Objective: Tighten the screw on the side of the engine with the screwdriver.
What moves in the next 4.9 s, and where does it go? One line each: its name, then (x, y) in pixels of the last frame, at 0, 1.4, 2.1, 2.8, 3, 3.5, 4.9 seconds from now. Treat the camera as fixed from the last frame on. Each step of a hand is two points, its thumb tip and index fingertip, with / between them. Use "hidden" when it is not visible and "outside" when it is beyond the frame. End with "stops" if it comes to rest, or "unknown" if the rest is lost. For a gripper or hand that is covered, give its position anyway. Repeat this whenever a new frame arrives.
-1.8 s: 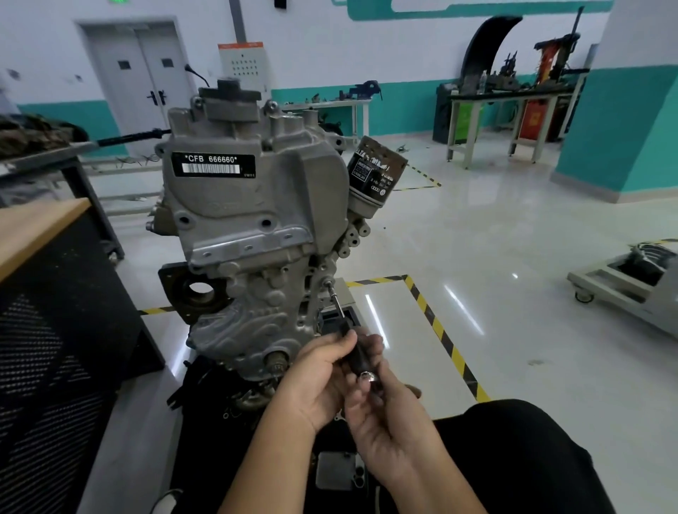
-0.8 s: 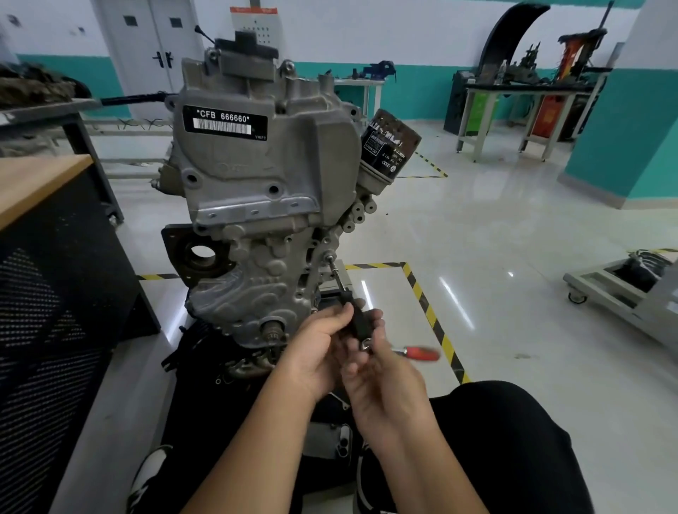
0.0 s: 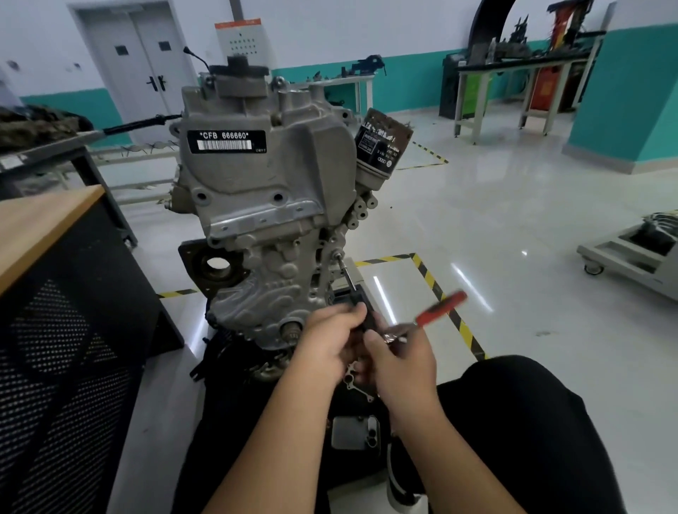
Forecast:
red-handled ratchet wrench: (416, 322) (415, 320) (410, 322) (422, 321) (421, 321) hidden (426, 306)
right hand: (371, 330)/(377, 327) (369, 321)/(370, 327) (368, 336)/(373, 332) (376, 320)/(375, 327) (381, 310)/(378, 321) (387, 315)/(380, 322) (386, 315)/(391, 341)

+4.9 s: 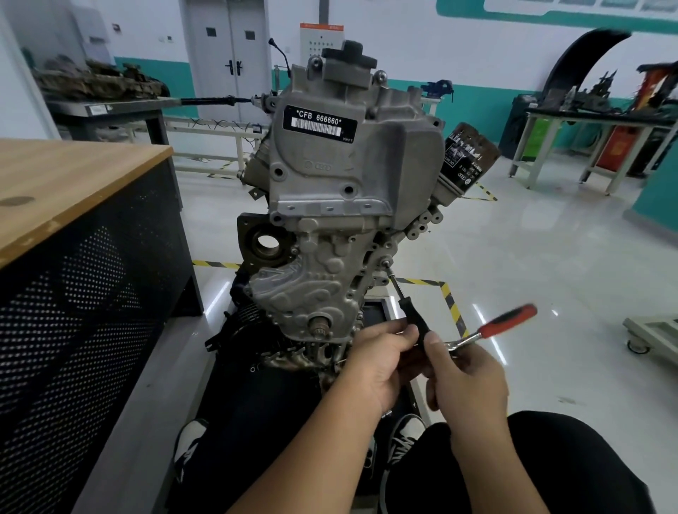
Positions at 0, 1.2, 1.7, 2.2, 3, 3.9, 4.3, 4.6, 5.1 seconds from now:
red-handled ratchet wrench: (477, 336) (473, 353) (456, 347) (461, 346) (471, 344) (461, 357) (459, 371) (466, 352) (465, 351)
left hand: (420, 332)/(427, 326) (428, 333)/(433, 339) (419, 326)/(425, 334) (414, 318)/(417, 329) (418, 324)/(422, 334) (414, 325)/(422, 332) (413, 321)/(430, 335) stops
right hand: (431, 334)/(429, 362) (429, 340)/(422, 359) (405, 347)/(407, 358) (428, 333)/(411, 346) (421, 336)/(413, 358) (413, 339)/(401, 358) (420, 334)/(407, 331) (418, 340)/(406, 351) (417, 339)/(407, 348)

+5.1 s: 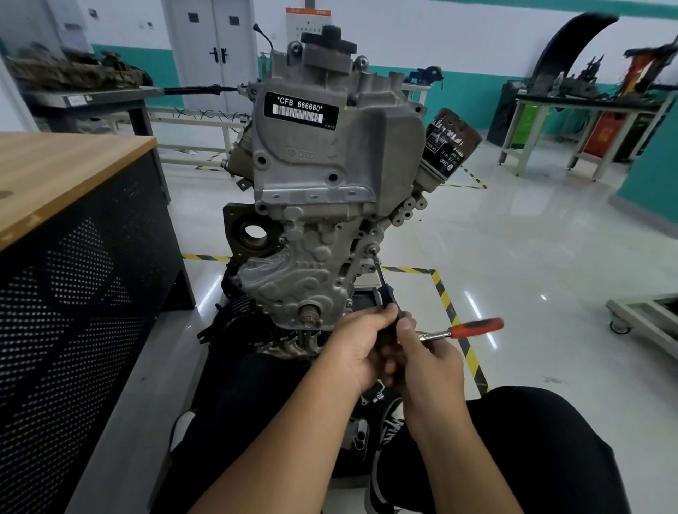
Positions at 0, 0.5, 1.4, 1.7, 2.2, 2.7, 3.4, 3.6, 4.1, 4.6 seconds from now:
red-handled ratchet wrench: (448, 333) (452, 359) (452, 339) (452, 333) hidden hidden (449, 340) (450, 353) (446, 346) (450, 351)
right hand: (402, 322)/(393, 331) (406, 319)/(394, 318) (414, 319)/(395, 321) (408, 322)/(397, 336) (406, 322)/(396, 324) (405, 321)/(395, 315) (406, 325)/(395, 332) (411, 321)/(396, 330) (407, 322)/(391, 332) (406, 318)/(392, 326)

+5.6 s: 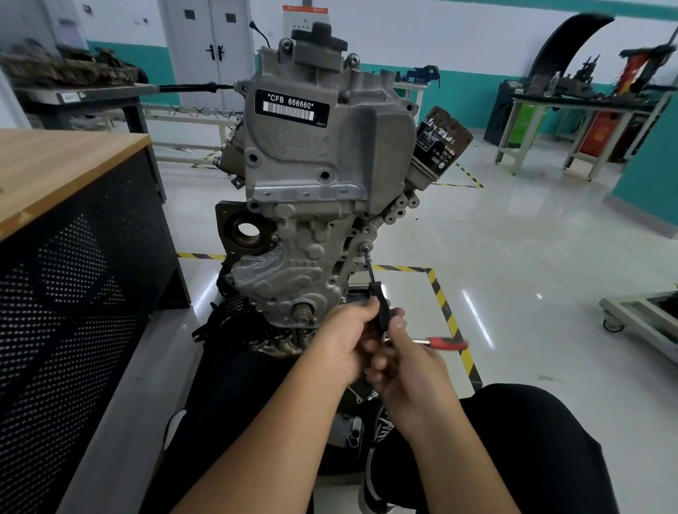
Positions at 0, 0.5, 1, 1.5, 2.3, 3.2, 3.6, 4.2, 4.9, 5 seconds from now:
red-handled ratchet wrench: (427, 342) (435, 319) (441, 329) (443, 351) (425, 316) (439, 320) (447, 354) (434, 340) (435, 339) (430, 346)
right hand: (389, 319)/(374, 328) (386, 322)/(388, 340) (394, 314)/(391, 326) (395, 315)/(384, 326) (381, 324)/(388, 343) (387, 323)/(388, 347) (399, 314)/(384, 319) (387, 321)/(375, 334) (388, 323)/(374, 336) (388, 316)/(372, 323)

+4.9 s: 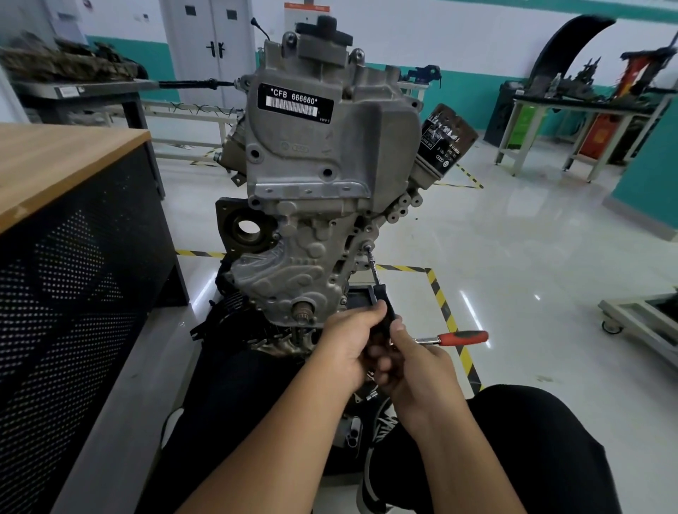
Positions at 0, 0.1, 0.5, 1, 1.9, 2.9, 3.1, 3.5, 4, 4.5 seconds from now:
red-handled ratchet wrench: (438, 339) (433, 346) (432, 343) (433, 348) (427, 323) (445, 350) (445, 317) (439, 316) (441, 321) (443, 326)
left hand: (388, 305)/(400, 319) (384, 305)/(403, 320) (387, 302)/(403, 320) (383, 305)/(409, 320) (391, 307)/(401, 313) (389, 304)/(400, 304) (392, 302)/(399, 305) stops
right hand: (390, 323)/(375, 336) (391, 316)/(373, 323) (389, 318)/(375, 328) (393, 320)/(383, 319) (392, 318)/(394, 333) (404, 312)/(388, 321) (398, 315)/(394, 334) (394, 316)/(393, 338) (393, 314)/(380, 309) (393, 317)/(386, 336)

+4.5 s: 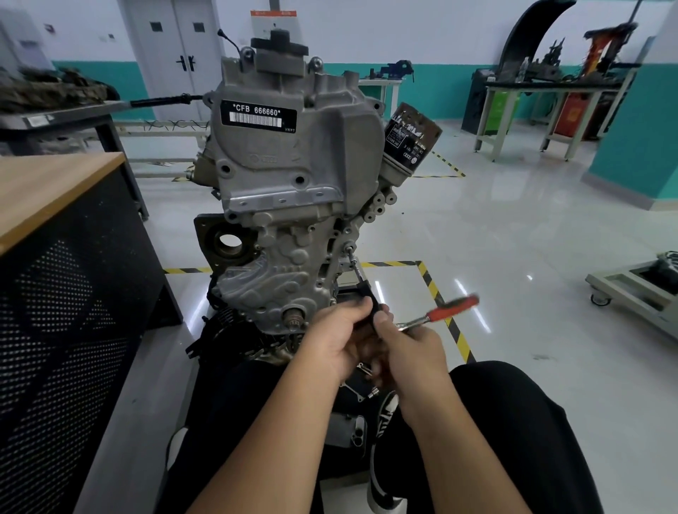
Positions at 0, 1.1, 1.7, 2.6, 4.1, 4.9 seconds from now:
red-handled ratchet wrench: (427, 318) (425, 322) (428, 329) (433, 340) (422, 338) (426, 307)
right hand: (378, 314)/(373, 334) (375, 318)/(368, 333) (383, 309)/(368, 311) (387, 307)/(366, 318) (385, 309)/(367, 316) (382, 314)/(382, 333)

